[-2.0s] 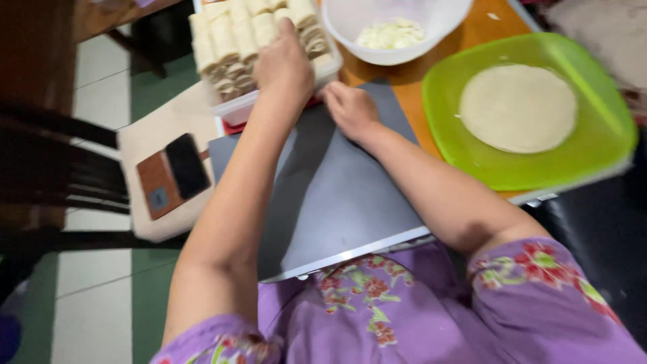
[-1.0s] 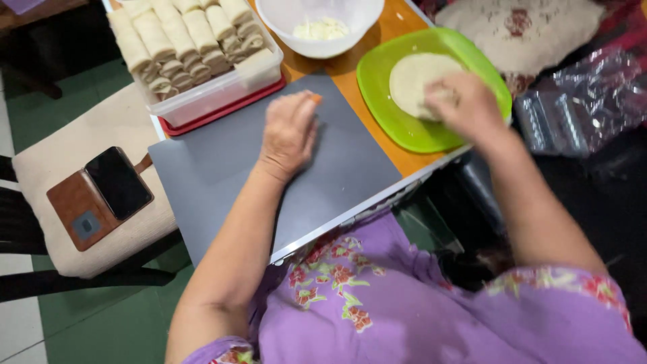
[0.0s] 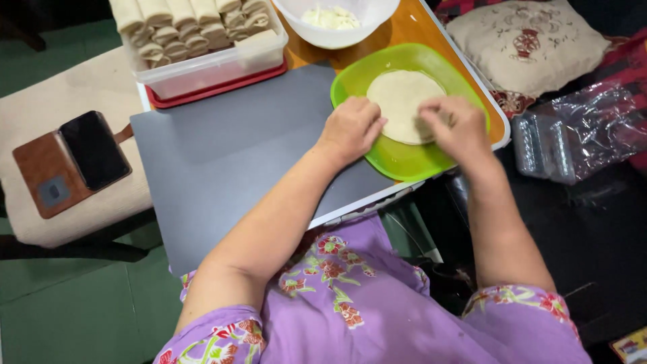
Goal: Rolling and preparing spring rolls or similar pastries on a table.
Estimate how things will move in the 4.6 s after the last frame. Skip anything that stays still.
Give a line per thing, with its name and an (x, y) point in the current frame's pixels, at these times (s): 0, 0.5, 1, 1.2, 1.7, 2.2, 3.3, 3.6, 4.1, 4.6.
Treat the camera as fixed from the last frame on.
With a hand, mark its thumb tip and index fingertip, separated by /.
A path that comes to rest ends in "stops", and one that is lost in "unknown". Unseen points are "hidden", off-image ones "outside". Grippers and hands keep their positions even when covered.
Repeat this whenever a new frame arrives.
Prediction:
thin round spring roll wrapper: (405, 106) (404, 109) (397, 108) (395, 106) (398, 108) (388, 97) (378, 98) (377, 102) (406, 95) (419, 96)
left hand: (384, 122)/(375, 119) (377, 124)/(375, 107) (375, 123)/(375, 108) (373, 121)/(372, 105) (364, 120)/(375, 99) (355, 117)/(367, 91) (354, 113)/(366, 93) (371, 120)/(374, 106) (395, 142)/(397, 134) (405, 144)/(405, 125)
right hand: (424, 118)/(424, 110) (421, 75)/(418, 69) (406, 77)/(402, 74) (406, 75)/(403, 71) (411, 75)/(411, 67) (376, 134)/(379, 123) (381, 123)/(376, 116) (404, 116)/(405, 111) (423, 136)/(421, 122) (421, 135)/(420, 125)

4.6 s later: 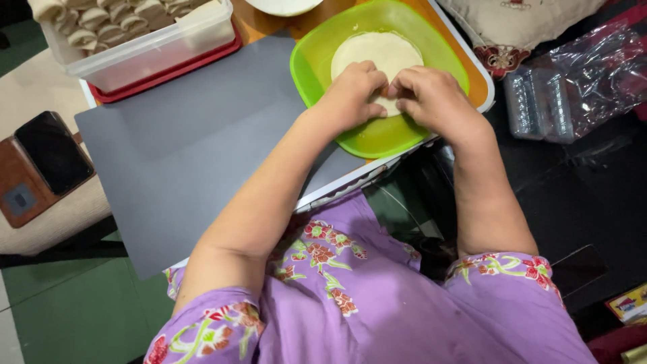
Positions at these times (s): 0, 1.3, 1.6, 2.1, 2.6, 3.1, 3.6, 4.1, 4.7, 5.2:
right hand: (399, 104)/(397, 93) (397, 112)/(396, 99) (399, 110)/(397, 99) (396, 119)/(397, 105) (398, 115)/(397, 106) (396, 110)/(401, 103) (394, 117)/(400, 102) (398, 108)/(402, 102) (397, 115)/(399, 104) (400, 110)/(403, 105)

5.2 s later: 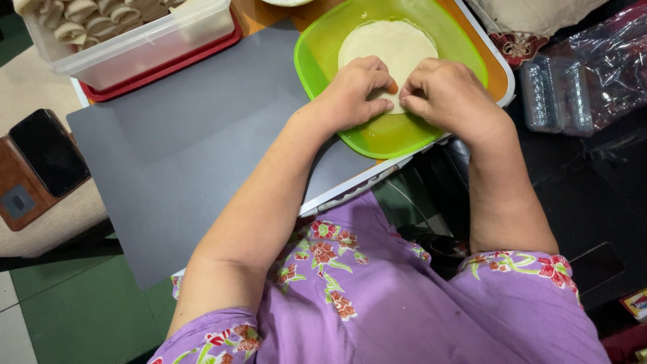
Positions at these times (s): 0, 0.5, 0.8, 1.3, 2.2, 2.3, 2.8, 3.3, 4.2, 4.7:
left hand: (386, 106)/(391, 91) (387, 103)/(390, 92) (390, 109)/(390, 92) (386, 105)/(390, 92) (388, 103)/(388, 98) (390, 101)/(388, 94) (391, 119)/(392, 90) (387, 96)/(387, 86) (378, 89)/(377, 81) (377, 90)/(381, 74)
right hand: (406, 101)/(410, 95) (405, 98)/(410, 93) (404, 90)/(410, 86) (414, 92)/(406, 81) (401, 111)/(403, 93) (398, 112)/(403, 94) (397, 100)/(405, 94) (401, 97)/(401, 82) (401, 86)/(404, 75) (404, 92)/(407, 78)

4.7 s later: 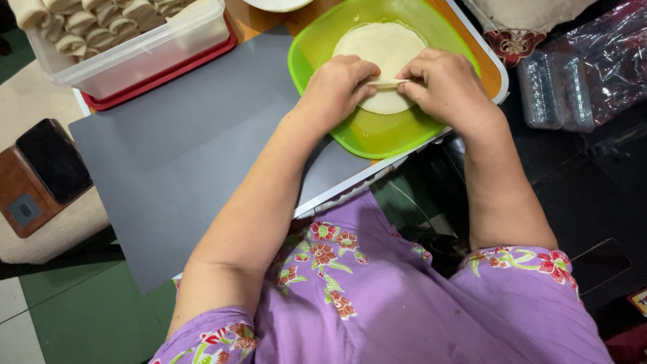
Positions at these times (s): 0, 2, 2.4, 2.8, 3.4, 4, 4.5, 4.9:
thin round spring roll wrapper: (382, 59) outside (237, 131) (234, 156) (239, 147) (231, 142) (187, 101) (211, 160)
left hand: (373, 91)/(376, 74) outside (194, 87)/(203, 84) (237, 114)/(240, 104) (194, 148)/(178, 137) (206, 149)/(175, 118) (155, 119)/(151, 106) (203, 206)/(205, 193)

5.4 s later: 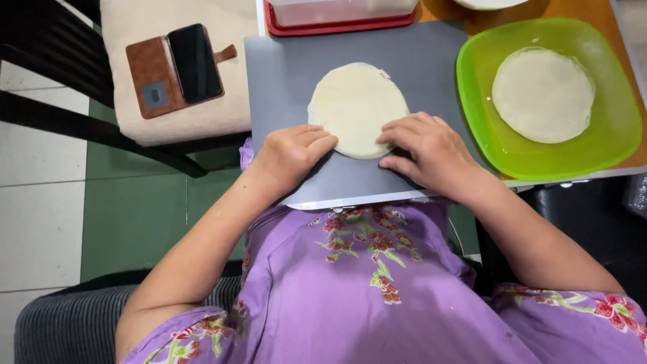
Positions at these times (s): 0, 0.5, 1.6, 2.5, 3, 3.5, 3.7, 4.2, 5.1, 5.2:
thin round spring roll wrapper: (359, 110) (360, 95) (355, 106) (350, 105) (348, 103) (349, 100) (349, 97) (350, 96) (355, 20) (352, 22)
left hand: (321, 150)/(331, 138) (339, 117)/(340, 108) (309, 93)/(305, 80) (344, 59)/(342, 49) (339, 47)/(339, 39) (338, 46)/(338, 31) (335, 46)/(337, 28) (332, 43)/(334, 25) outside outside
right hand: (383, 161)/(384, 139) (372, 133)/(371, 117) (385, 44)/(377, 39) (377, 62)/(377, 55) (381, 61)/(379, 43) (380, 63)/(382, 66) (386, 56)/(380, 57) (386, 58)/(376, 44) outside (411, 2)/outside

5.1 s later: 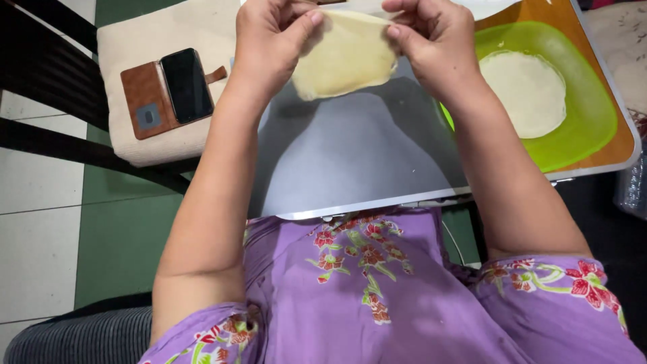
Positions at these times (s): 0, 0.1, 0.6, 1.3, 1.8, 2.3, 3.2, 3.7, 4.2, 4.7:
thin round spring roll wrapper: (344, 55) (341, 56) (332, 136) (338, 135) (356, 136) (337, 126) (341, 118) (343, 113) (341, 118) (339, 120)
left hand: (318, 16)/(317, 13) (316, 25)/(315, 20) (319, 154)/(324, 134) (323, 120)/(316, 107) (333, 135)/(336, 95) (334, 91)/(340, 64) (317, 119)/(309, 112) (334, 82)/(335, 69) (316, 90)/(319, 70) (335, 157)/(342, 135)
right hand: (391, 29)/(389, 11) (396, 34)/(392, 20) (375, 114)/(372, 102) (359, 113)/(361, 94) (390, 131)/(390, 101) (382, 107)/(386, 90) (364, 92)/(364, 85) (377, 109)/(377, 94) (372, 92)/(375, 84) (356, 89)/(358, 86)

